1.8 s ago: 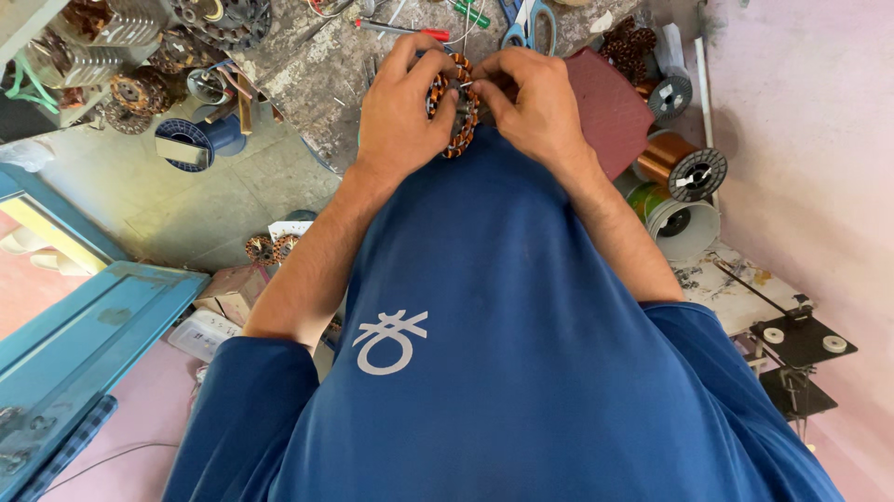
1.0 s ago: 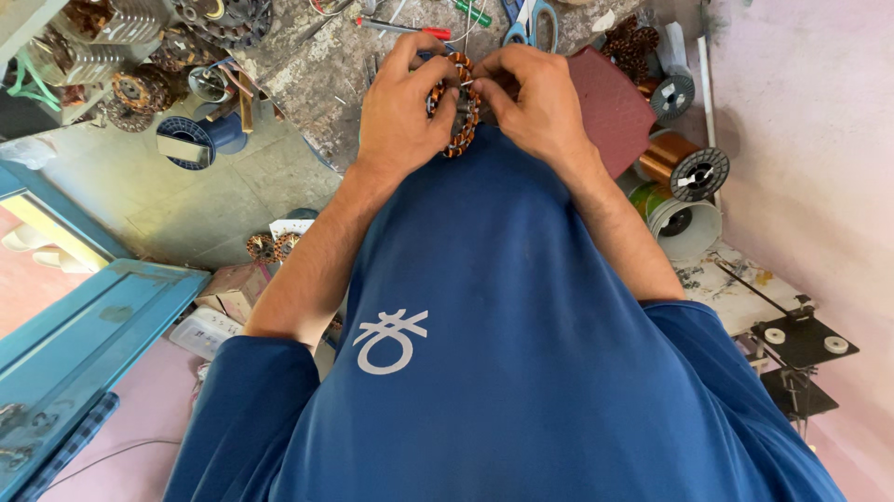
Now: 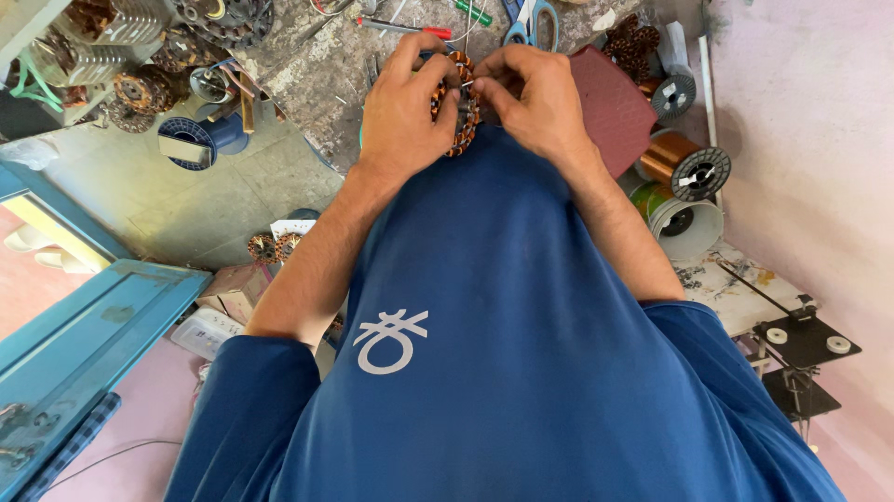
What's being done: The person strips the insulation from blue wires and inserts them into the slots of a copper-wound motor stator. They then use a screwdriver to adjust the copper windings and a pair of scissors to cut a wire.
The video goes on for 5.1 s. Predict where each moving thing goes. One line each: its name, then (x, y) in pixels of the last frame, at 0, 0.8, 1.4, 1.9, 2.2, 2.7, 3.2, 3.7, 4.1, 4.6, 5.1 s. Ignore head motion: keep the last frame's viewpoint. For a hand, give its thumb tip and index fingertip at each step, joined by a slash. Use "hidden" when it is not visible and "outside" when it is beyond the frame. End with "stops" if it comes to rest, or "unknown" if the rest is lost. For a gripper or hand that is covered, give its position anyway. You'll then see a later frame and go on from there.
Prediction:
copper-wound motor stator: (455, 103) (454, 104) (456, 101) (457, 97) (461, 97) (466, 89) (466, 92) (470, 95) stops
left hand: (454, 95)/(448, 81) (452, 92)/(447, 79) (452, 96)/(450, 56) (458, 87)/(459, 66) (459, 86)/(458, 71) (468, 82)/(465, 69) (462, 89)/(446, 60) (465, 90)/(454, 61) (463, 94)/(459, 61) (466, 96)/(460, 61) (465, 99)/(459, 68)
right hand: (480, 81)/(484, 74) (476, 83)/(479, 74) (466, 81)/(469, 75) (478, 82)/(480, 64) (479, 85)/(479, 71) (475, 82)/(471, 72) (472, 77)/(474, 71) (467, 78)/(475, 68) (459, 81)/(474, 57) unknown

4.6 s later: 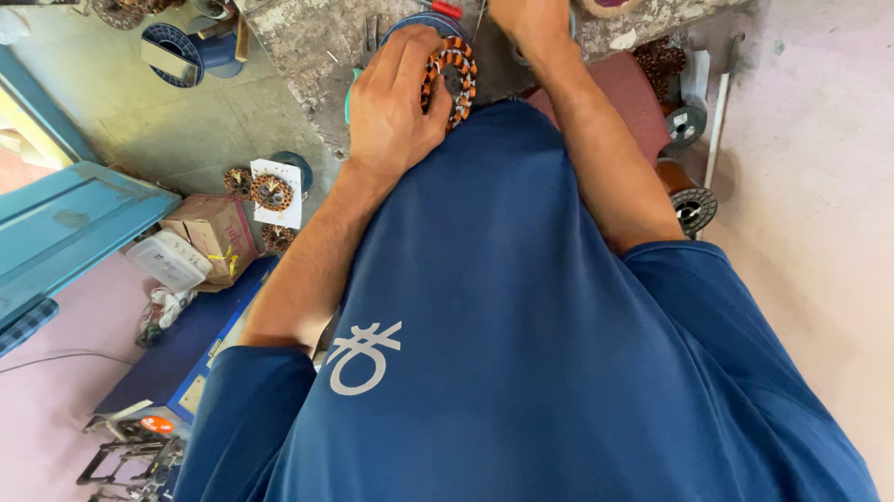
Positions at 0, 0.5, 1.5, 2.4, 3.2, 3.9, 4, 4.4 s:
green-handled screwdriver: hidden hidden (509, 28) (492, 31) stops

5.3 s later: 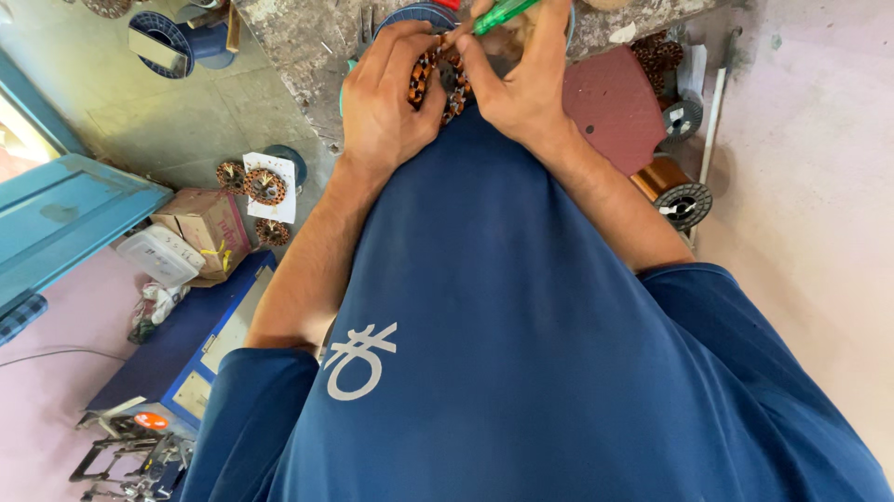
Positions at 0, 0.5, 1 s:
green-handled screwdriver: (492, 20) (482, 22) outside
left hand: (433, 74)/(432, 42) (438, 72)/(437, 42) (361, 57)/(362, 54)
right hand: (465, 41)/outside (460, 42)/outside outside

